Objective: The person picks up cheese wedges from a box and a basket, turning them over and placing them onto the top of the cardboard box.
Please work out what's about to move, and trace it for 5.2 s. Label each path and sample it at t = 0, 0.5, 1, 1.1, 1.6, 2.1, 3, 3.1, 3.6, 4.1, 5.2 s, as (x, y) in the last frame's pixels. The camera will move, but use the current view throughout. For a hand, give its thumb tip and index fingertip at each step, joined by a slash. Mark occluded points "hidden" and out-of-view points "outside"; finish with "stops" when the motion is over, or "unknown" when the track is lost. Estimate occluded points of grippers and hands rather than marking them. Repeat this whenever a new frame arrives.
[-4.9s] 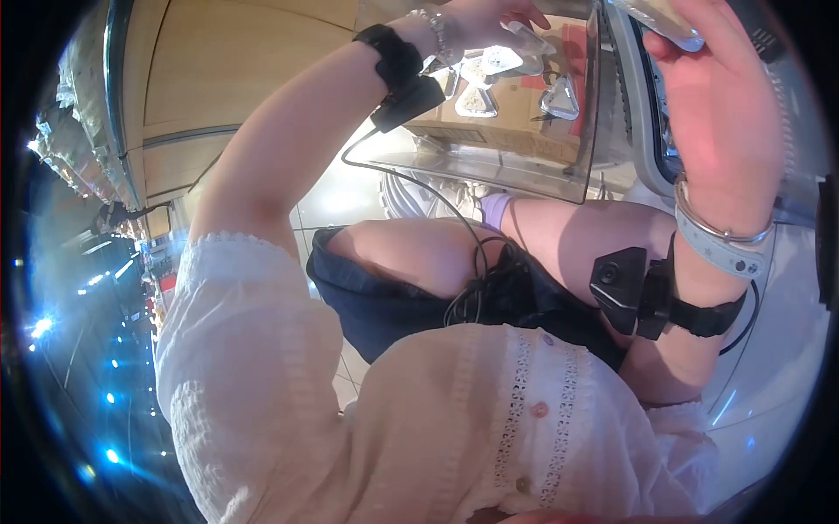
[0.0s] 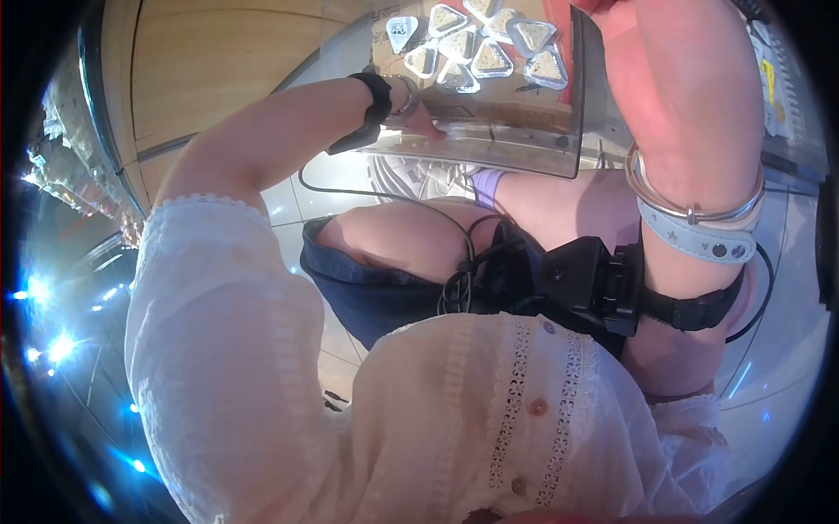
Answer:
stack of packaged cheese wedges: hidden hidden hidden outside outside outside outside outside outside (483, 4) outside
triangular cheese wedge pack: hidden hidden hidden hidden hidden hidden (407, 26) (407, 20) outside hidden hidden
clear plastic bin: (452, 79) (451, 79) (456, 80) (456, 79) (461, 59) stops
left hand: (443, 138)/(414, 123) (426, 135)/(413, 132) (419, 141)/(414, 128) (425, 144)/(422, 132) (385, 159)/(410, 138) (407, 81)/(441, 64) (410, 34)/(402, 17) (403, 27)/(398, 15) outside unknown

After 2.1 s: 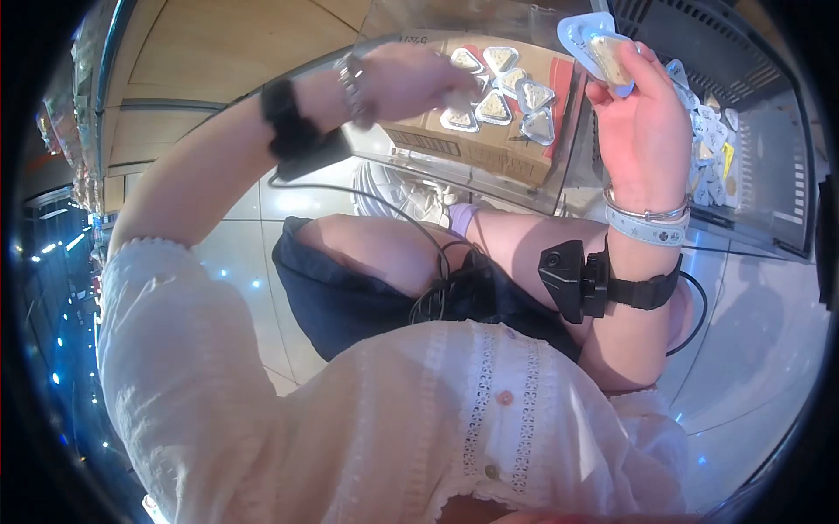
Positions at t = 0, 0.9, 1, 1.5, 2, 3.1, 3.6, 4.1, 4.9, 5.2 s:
stack of packaged cheese wedges: (598, 52) (593, 54) (595, 53) (602, 55) (539, 74) (556, 69) (510, 106) (480, 107) hidden hidden
triangular cheese wedge pack: hidden (429, 59) (430, 53) (477, 8) (731, 133) hidden hidden hidden hidden hidden
clear plastic bin: (472, 105) (472, 105) (472, 105) (472, 105) (472, 105) (472, 105) (472, 105) (483, 101) (486, 107) (489, 109)
left hand: (438, 109)/(468, 103) (432, 67)/(428, 49) (426, 59)/(424, 46) outside/(458, 2) outside (428, 70)/(440, 64) (433, 180)/(422, 173) (488, 210)/(481, 207) (480, 261)/(490, 220) (491, 250)/(489, 216)
right hand: (629, 47)/(627, 42) (623, 46)/(624, 42) (625, 46)/(626, 42) (623, 48)/(628, 46) (552, 60)/(573, 51) (580, 48)/(573, 41) (507, 98)/(521, 67) (471, 86)/(480, 79) (507, 194)/(502, 169) (498, 195)/(504, 172)

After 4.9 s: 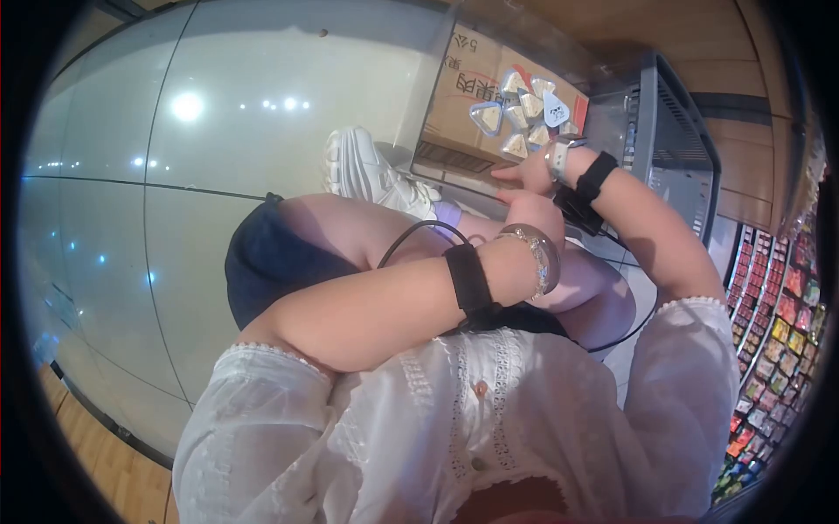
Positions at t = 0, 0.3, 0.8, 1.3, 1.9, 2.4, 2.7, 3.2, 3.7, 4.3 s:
stack of packaged cheese wedges: hidden hidden hidden hidden hidden (512, 193) (551, 159) (500, 61) (491, 53) (621, 128)
left hand: (526, 270)/(528, 231) (537, 261)/(529, 228) (531, 255)/(530, 231) (532, 233)/(527, 224) (536, 239)/(528, 227) (537, 227)/(530, 213) (531, 226)/(525, 203) (530, 230)/(526, 211) (538, 264)/(530, 214) (526, 198)/(510, 189)
right hand: (514, 204)/(496, 176) (497, 201)/(490, 177) (501, 208)/(493, 176) (496, 198)/(500, 160) (513, 207)/(502, 163) (524, 202)/(515, 187) (561, 173)/(539, 154) (502, 60)/(506, 35) (485, 48)/(488, 32) (630, 123)/(633, 100)

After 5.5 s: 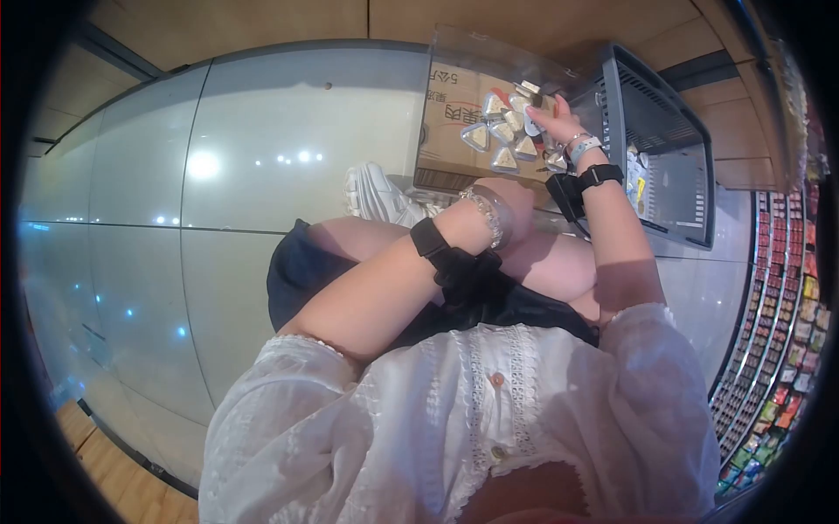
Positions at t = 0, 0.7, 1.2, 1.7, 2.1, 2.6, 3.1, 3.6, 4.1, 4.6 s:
stack of packaged cheese wedges: (540, 105) (519, 91) (520, 87) (531, 87) (521, 80) (495, 98) (550, 182) (559, 185) (509, 131) (486, 122)
triangular cheese wedge pack: hidden hidden hidden hidden hidden hidden (459, 95) (475, 89) (490, 67) (483, 92)
left hand: (526, 227)/(515, 209) (522, 231)/(516, 212) (525, 227)/(530, 204) (527, 224)/(527, 200) (508, 106)/(504, 90) (471, 81)/(504, 85) (539, 136)/(556, 138) (545, 145)/(564, 147) (479, 93)/(505, 87) (465, 65)/(502, 68)
right hand: (526, 112)/(555, 96) (499, 133)/(512, 84) (508, 107)/(512, 94) (521, 98)/(525, 88) (510, 93)/(519, 83) (482, 103)/(496, 87) (579, 159)/(589, 116) (483, 105)/(480, 71) (494, 80)/(497, 60) (494, 108)/(491, 73)

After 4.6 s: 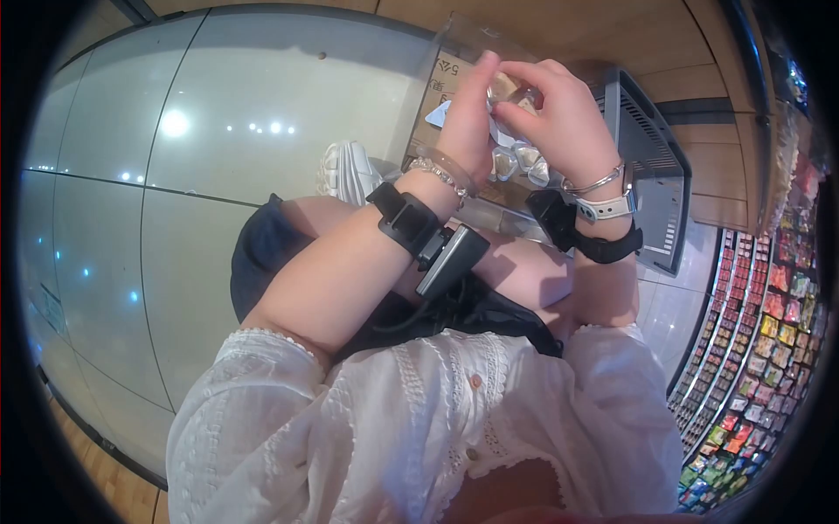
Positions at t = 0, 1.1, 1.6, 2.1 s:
stack of packaged cheese wedges: (496, 121) (476, 72) stops
triangular cheese wedge pack: (505, 89) (485, 70) stops
triangular cheese wedge pack: hidden (492, 138) (500, 124) (503, 121)
left hand: (489, 58)/(523, 70) (460, 31)/(480, 27) stops
right hand: (508, 107)/(511, 72) (494, 143)/(499, 127) (500, 137)/(505, 117) (500, 130)/(502, 113)

